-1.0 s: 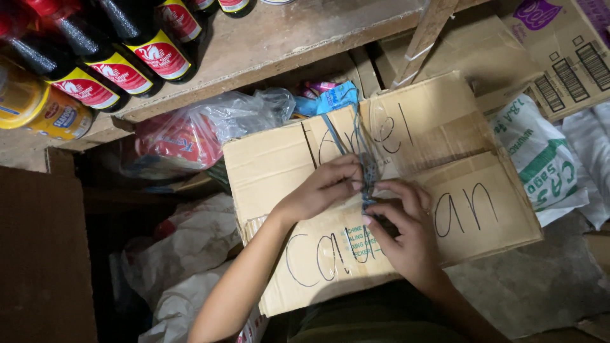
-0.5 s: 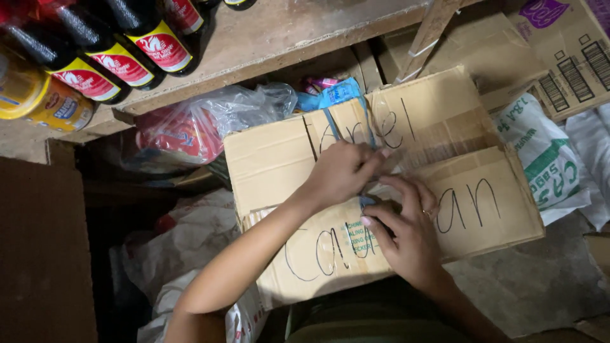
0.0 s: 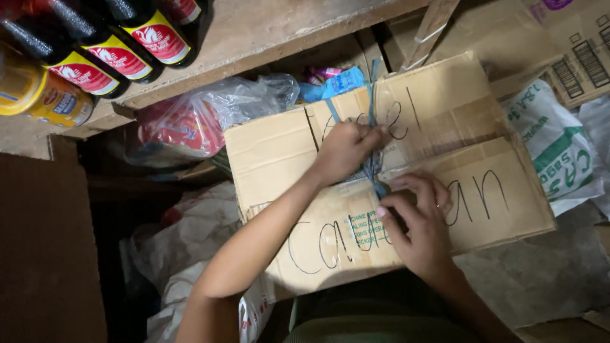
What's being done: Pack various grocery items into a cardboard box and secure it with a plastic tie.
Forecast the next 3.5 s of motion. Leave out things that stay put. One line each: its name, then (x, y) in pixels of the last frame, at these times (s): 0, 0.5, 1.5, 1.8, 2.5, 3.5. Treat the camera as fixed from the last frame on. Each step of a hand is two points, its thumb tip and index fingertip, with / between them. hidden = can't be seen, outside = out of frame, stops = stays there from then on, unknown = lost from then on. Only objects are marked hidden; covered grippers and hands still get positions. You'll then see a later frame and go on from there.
blue plastic tie: (373, 174) (363, 177) (356, 183) (365, 175) (360, 167) (373, 174)
left hand: (383, 132)/(377, 148) (356, 178)/(349, 178) (366, 180)/(352, 185) (360, 156)/(345, 166) (351, 130)/(345, 142) (334, 113)/(313, 100)
right hand: (379, 212)/(384, 206) (371, 214)/(378, 204) (365, 221)/(372, 214) (370, 220)/(386, 220) (380, 221)/(384, 215) (524, 134)/(529, 143)

